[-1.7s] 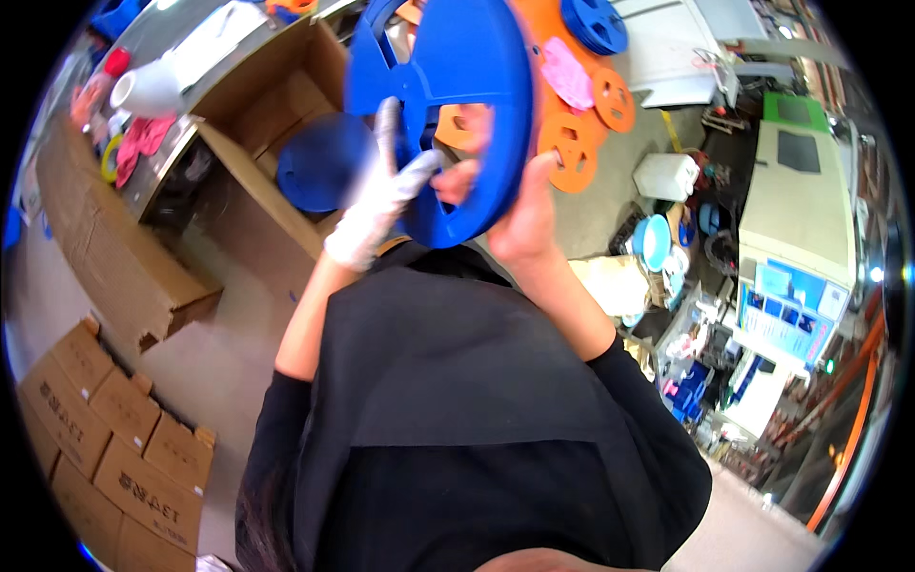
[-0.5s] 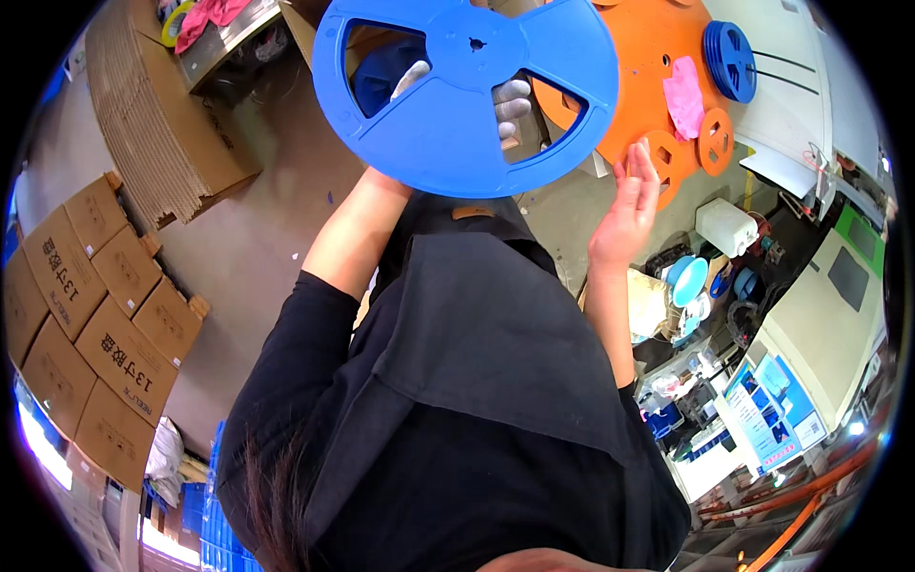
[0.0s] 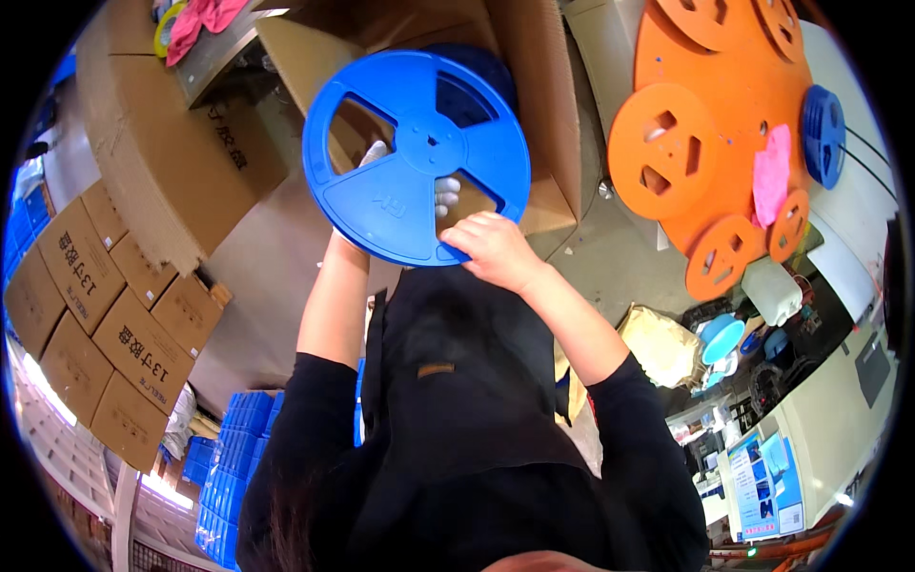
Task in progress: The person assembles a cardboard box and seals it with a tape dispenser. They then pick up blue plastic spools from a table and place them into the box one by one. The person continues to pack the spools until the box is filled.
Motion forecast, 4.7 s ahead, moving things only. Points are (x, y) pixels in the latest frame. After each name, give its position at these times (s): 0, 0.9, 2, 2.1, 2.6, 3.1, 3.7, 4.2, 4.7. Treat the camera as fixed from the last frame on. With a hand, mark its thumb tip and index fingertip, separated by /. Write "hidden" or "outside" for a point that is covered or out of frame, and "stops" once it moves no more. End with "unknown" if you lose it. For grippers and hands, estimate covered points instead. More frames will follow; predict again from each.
small stack of large blue spoked reels: (419, 154) (464, 112) (490, 109) (488, 108) (497, 99) (494, 100) (494, 100) hidden hidden
stack of large blue spoked reels: (469, 86) (469, 86) (520, 100) (522, 96) (537, 89) (527, 99) (527, 99) hidden hidden
left hand: (379, 143)/(446, 158) (400, 59)/(406, 67) (488, 125)/(466, 104) (496, 126)/(468, 101) (515, 131)/(473, 105) (507, 132)/(483, 94) (456, 172)/(448, 163) (765, 31)/(731, 14) (851, 240)/(838, 222)
right hand: (458, 261)/(449, 238) (433, 168)/(444, 140) (506, 137)/(545, 113) (510, 121)/(547, 94) (525, 144)/(544, 112) (532, 229)/(551, 195) (537, 368)/(542, 353) (754, 435)/(759, 389) (787, 453)/(802, 423)

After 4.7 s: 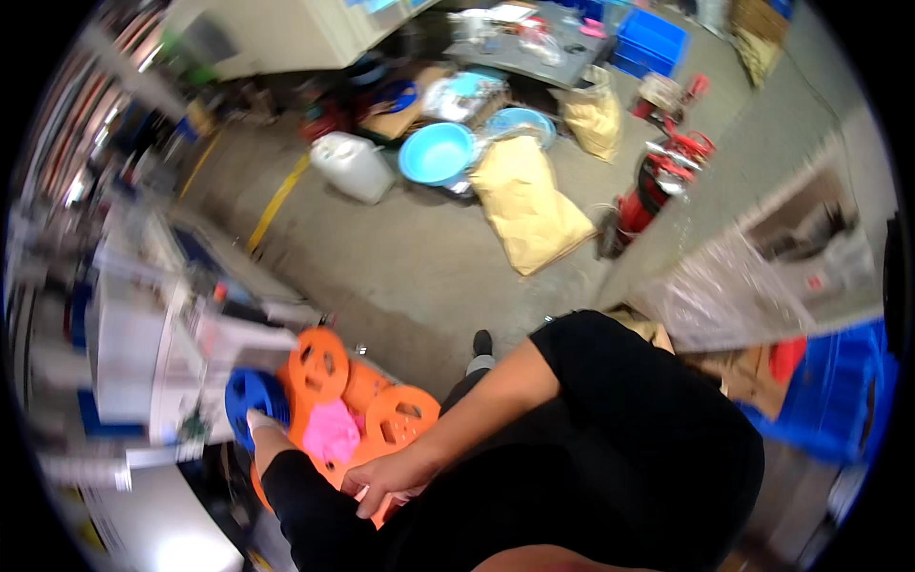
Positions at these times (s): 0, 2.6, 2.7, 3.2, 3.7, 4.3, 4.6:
left hand: (252, 377)/(267, 380) (605, 112)/(603, 115) (625, 108)/(622, 112) (656, 89)/(650, 93) (701, 61)/(702, 63) (697, 79)/(696, 81) (684, 52)/(682, 53)

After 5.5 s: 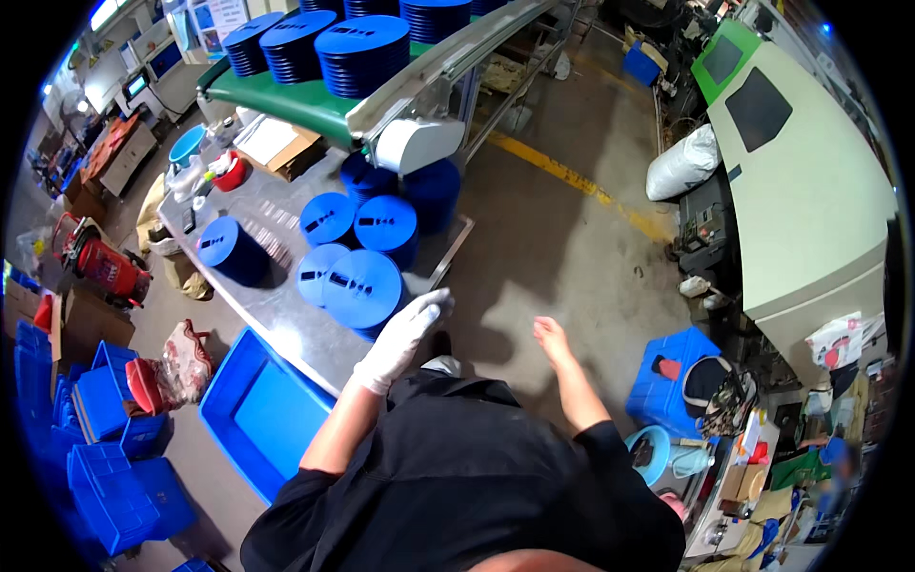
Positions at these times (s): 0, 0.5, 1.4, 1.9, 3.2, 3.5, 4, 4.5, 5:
stack of small blue spools: (436, 17) (436, 17) outside (336, 27) (256, 107) (160, 237) (252, 301) (266, 303) (256, 293)
stack of small blue spools: (363, 56) (363, 56) (363, 56) (363, 56) (291, 110) (200, 254) (237, 276) (262, 289) (279, 298)
left hand: (436, 307)/(446, 293) (412, 24)/(407, 26) outside (275, 19)/(270, 45) (171, 62)/(212, 59) (120, 275)/(132, 271) (244, 344)/(250, 335) (250, 343)/(261, 335) (270, 387)/(273, 378)
right hand: (532, 324)/(531, 319) (494, 38)/(484, 34) outside outside (253, 12)/(221, 77) (173, 176)/(166, 208) (248, 271)/(248, 286) (273, 257)/(277, 278) (297, 249)/(289, 252)

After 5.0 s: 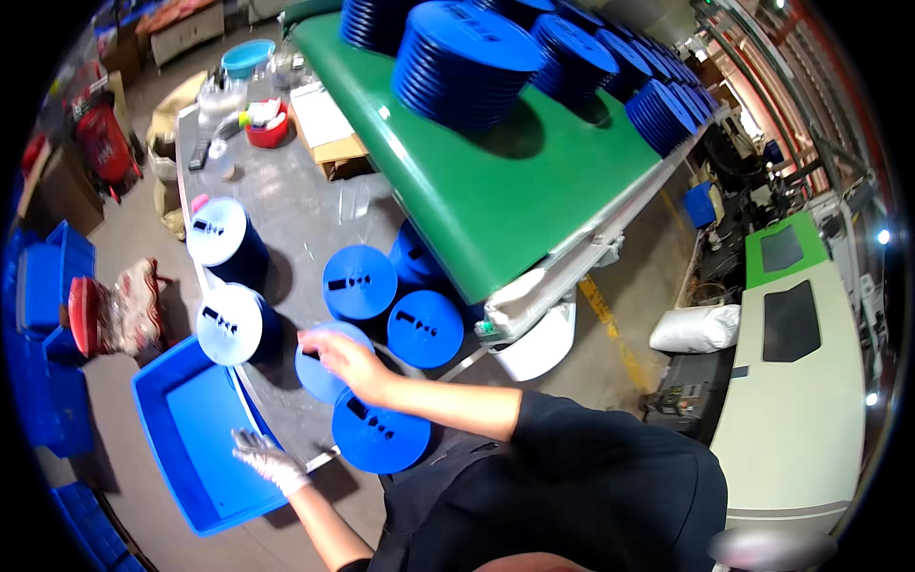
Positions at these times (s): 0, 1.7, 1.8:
stack of small blue spools: (570, 60) outside outside
left hand: (231, 455)/(232, 431) outside outside
right hand: (321, 359)/(306, 347) outside outside

